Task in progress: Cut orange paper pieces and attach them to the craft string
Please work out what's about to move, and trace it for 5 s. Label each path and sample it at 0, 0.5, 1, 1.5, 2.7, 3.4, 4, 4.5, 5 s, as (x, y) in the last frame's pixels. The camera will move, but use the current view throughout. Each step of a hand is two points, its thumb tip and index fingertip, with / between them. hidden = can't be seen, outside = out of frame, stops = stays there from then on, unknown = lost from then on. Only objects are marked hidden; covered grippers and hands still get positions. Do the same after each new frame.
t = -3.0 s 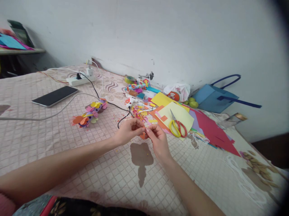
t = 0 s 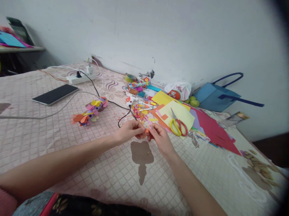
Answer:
orange paper piece: (146, 132) (146, 132) (145, 133) (144, 135) (154, 162) (137, 136) (149, 128) (145, 130) (144, 130)
orange paper piece: hidden hidden hidden hidden (118, 134) (118, 134) (139, 146) stops
left hand: (149, 129)/(144, 133) (148, 129)/(144, 134) (148, 132)/(143, 135) (145, 128)/(141, 131) (141, 121)/(138, 126) (137, 115)/(136, 120) (142, 144)/(142, 145) (145, 130)/(142, 128) (145, 129)/(144, 127)
right hand: (149, 127)/(148, 133) (148, 128)/(147, 134) (146, 129)/(146, 134) (150, 126)/(149, 132) (149, 154)/(149, 153) (138, 136)/(140, 137) (152, 126)/(153, 127) (149, 127)/(148, 129) (147, 129)/(148, 127)

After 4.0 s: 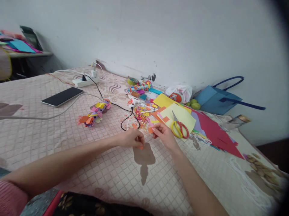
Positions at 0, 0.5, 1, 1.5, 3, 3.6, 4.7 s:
orange paper piece: (150, 130) (147, 131) (146, 131) (147, 130) (146, 135) (141, 139) (141, 139)
left hand: (144, 145)/(144, 146) (147, 132)/(144, 130) (148, 131)/(146, 128) (147, 131)/(144, 130) (149, 134)/(145, 135) (146, 129)/(149, 131) (149, 130)/(146, 133)
right hand: (153, 128)/(155, 129) (151, 129)/(150, 131) (149, 131)/(150, 129) (149, 132)/(150, 131) (154, 127)/(154, 129) (151, 130)/(148, 131) (150, 129)/(149, 130)

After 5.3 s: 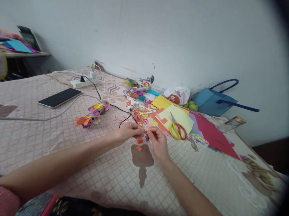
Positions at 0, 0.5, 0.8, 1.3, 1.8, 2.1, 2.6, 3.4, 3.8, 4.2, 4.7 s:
left hand: (147, 132)/(143, 136) (146, 132)/(143, 135) (148, 131)/(143, 135) (147, 131)/(142, 136) (148, 132)/(145, 136) (147, 132)/(145, 135) (147, 133)/(145, 136) (146, 134)/(145, 135) (144, 133)/(142, 136) (146, 134)/(144, 136) (141, 124)/(136, 130)

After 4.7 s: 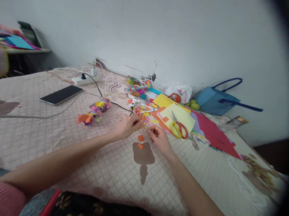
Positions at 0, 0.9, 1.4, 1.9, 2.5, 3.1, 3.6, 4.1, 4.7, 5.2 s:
orange paper piece: (141, 138) (147, 131) (149, 133) (150, 131) (149, 129) (148, 129) (146, 129) (147, 129) (147, 133) (147, 136)
left hand: (143, 122)/(138, 128) (146, 133)/(145, 131) (148, 131)/(150, 133) (148, 130)/(148, 132) (149, 129)/(145, 129) (149, 128)/(144, 124) (149, 131)/(145, 126) (150, 132)/(145, 132) (148, 133)/(149, 132) (148, 132)/(150, 132)
right hand: (148, 131)/(148, 132) (145, 133)/(148, 124) (151, 128)/(150, 133) (151, 127)/(150, 132) (153, 127)/(150, 133) (154, 126)/(150, 130) (149, 129)/(150, 127) (151, 128)/(149, 128) (148, 131)/(148, 129) (149, 133)/(147, 130)

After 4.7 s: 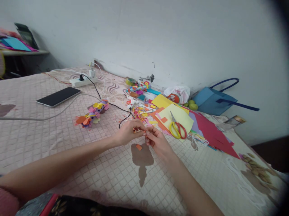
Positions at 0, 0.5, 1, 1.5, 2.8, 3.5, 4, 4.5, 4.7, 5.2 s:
orange paper piece: (145, 134) (146, 137) (145, 138) (145, 138) stops
left hand: (147, 134)/(148, 133) (147, 133)/(148, 133) (146, 134)/(147, 136) (146, 135)/(148, 137) (147, 137)/(147, 138) (147, 137)/(148, 138) (147, 136)/(147, 139) (147, 141)/(150, 139) (147, 139)/(149, 138) (147, 135)/(149, 137)
right hand: (146, 132)/(146, 131) (147, 134)/(146, 131) (147, 134)/(146, 132) (146, 136)/(145, 133) (145, 137)/(145, 133) (146, 137)/(145, 133) (145, 139)/(145, 135) stops

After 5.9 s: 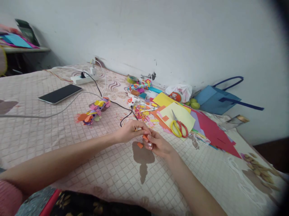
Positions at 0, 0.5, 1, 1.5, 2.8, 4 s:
left hand: (149, 133)/(150, 135) (149, 136)/(150, 137) (149, 136)/(151, 138) (149, 139)/(151, 140) (150, 138)/(151, 140) (149, 136)/(152, 137)
right hand: (148, 136)/(146, 135) (148, 138)/(147, 137) (149, 139)/(147, 138) (149, 142)/(146, 140) (148, 140)/(147, 139) (149, 139)/(145, 138)

